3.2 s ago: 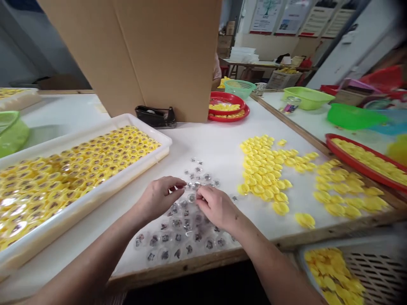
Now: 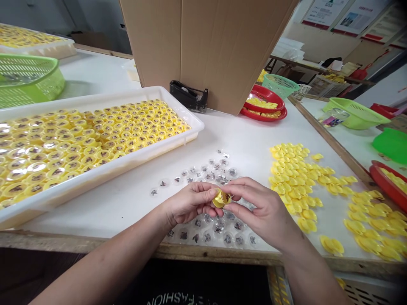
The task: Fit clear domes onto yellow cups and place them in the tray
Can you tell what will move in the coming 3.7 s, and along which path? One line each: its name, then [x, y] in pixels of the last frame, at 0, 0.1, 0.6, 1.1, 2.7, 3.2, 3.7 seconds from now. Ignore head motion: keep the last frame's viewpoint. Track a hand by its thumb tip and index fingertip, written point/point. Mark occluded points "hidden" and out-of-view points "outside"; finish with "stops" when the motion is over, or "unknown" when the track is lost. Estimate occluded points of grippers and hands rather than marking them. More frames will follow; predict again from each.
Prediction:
yellow cup: [220, 199] [220, 200] [217, 200] [213, 184] [82, 105] [85, 110] hidden
clear dome with picture: [226, 198] [226, 199] [222, 199] [215, 182] [85, 106] [88, 111] hidden
left hand: [220, 192]/[226, 199] [220, 193]/[227, 199] [221, 192]/[223, 200] [221, 187]/[217, 185] [90, 101]/[83, 99] [92, 109]/[92, 106] [103, 94]/[93, 93]
right hand: [231, 202]/[218, 191] [231, 202]/[218, 191] [228, 201]/[216, 195] [217, 190]/[213, 183] unknown

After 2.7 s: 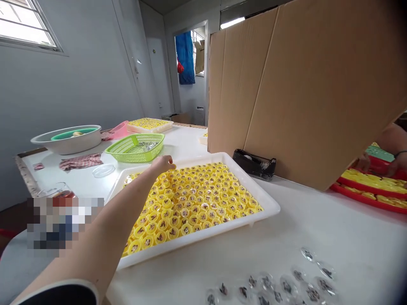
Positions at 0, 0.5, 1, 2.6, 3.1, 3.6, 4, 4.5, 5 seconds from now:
left hand: [175, 165]/[171, 163] [174, 171]/[175, 168] [187, 167]/[179, 162] outside outside outside outside outside outside

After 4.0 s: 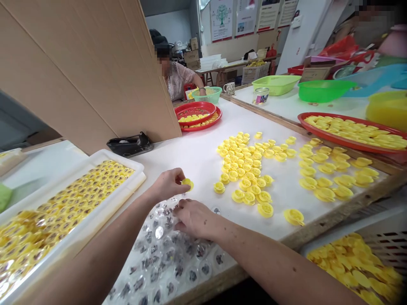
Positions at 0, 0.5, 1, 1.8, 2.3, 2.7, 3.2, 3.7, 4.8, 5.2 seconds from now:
yellow cup: [188, 184] [167, 199] [162, 203] [164, 220] [154, 217] [137, 214] [149, 218] [149, 217] [144, 216] [147, 218]
left hand: [189, 187]/[183, 184] [171, 206]/[172, 197] [164, 201]/[162, 201] [168, 225]/[168, 217] [158, 223]/[160, 217] [138, 208]/[143, 208] [151, 216]/[156, 214] [149, 211]/[154, 209] [145, 211]/[151, 212] [149, 213]/[154, 213]
right hand: [176, 226]/[176, 220] [181, 187]/[171, 207] [180, 197]/[180, 199] [157, 203]/[156, 195] [202, 212]/[206, 202] [196, 226]/[198, 222] [274, 197]/[272, 195] [265, 203]/[264, 201] [169, 263]/[167, 264] [171, 270]/[174, 267]

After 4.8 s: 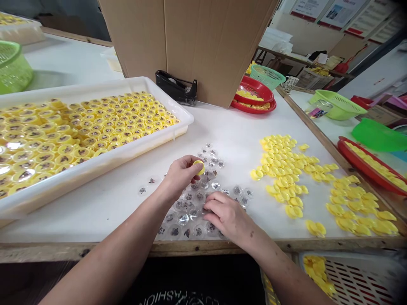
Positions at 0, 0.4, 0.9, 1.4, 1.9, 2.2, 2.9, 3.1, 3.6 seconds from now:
yellow cup: [199, 167] [202, 170] [202, 173] [201, 170] [199, 168] [203, 170] [213, 177] [213, 181] [216, 189]
clear dome with picture: hidden hidden hidden hidden [216, 203] [215, 199] [217, 175] [217, 180] [220, 190]
left hand: [206, 164]/[203, 166] [209, 167]/[205, 169] [212, 169]/[207, 171] [208, 166]/[205, 169] [206, 163]/[204, 164] [209, 166]/[208, 166] [222, 184]/[219, 177] [220, 189]/[218, 182] [218, 196]/[219, 184]
right hand: [205, 214]/[205, 214] [206, 220]/[213, 220] [234, 196]/[242, 200] [266, 168]/[261, 167] [220, 208]/[216, 199] [219, 200]/[214, 201] [226, 179]/[216, 172] [226, 185]/[215, 177] [227, 193]/[213, 184]

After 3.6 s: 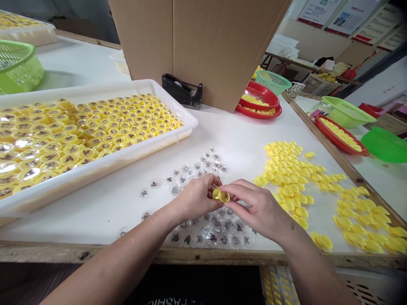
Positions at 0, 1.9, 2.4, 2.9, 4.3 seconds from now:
yellow cup: [219, 196] [222, 189] [99, 124] [111, 145] hidden
clear dome with picture: [224, 197] [223, 186] [99, 121] [110, 143] hidden
left hand: [222, 204]/[223, 190] [228, 198]/[222, 192] [101, 129]/[106, 126] [92, 147]/[112, 147] [263, 189]/[269, 178]
right hand: [231, 201]/[217, 191] [225, 194]/[225, 188] unknown

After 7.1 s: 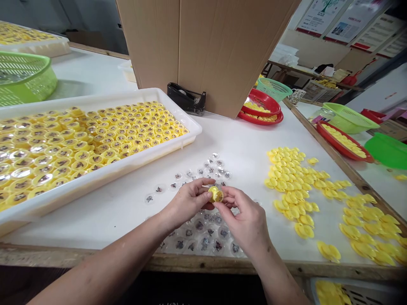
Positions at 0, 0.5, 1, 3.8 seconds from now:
right hand: [220, 201]/[221, 188] [220, 201]/[221, 190] [221, 199]/[217, 191] [306, 233]/[312, 234]

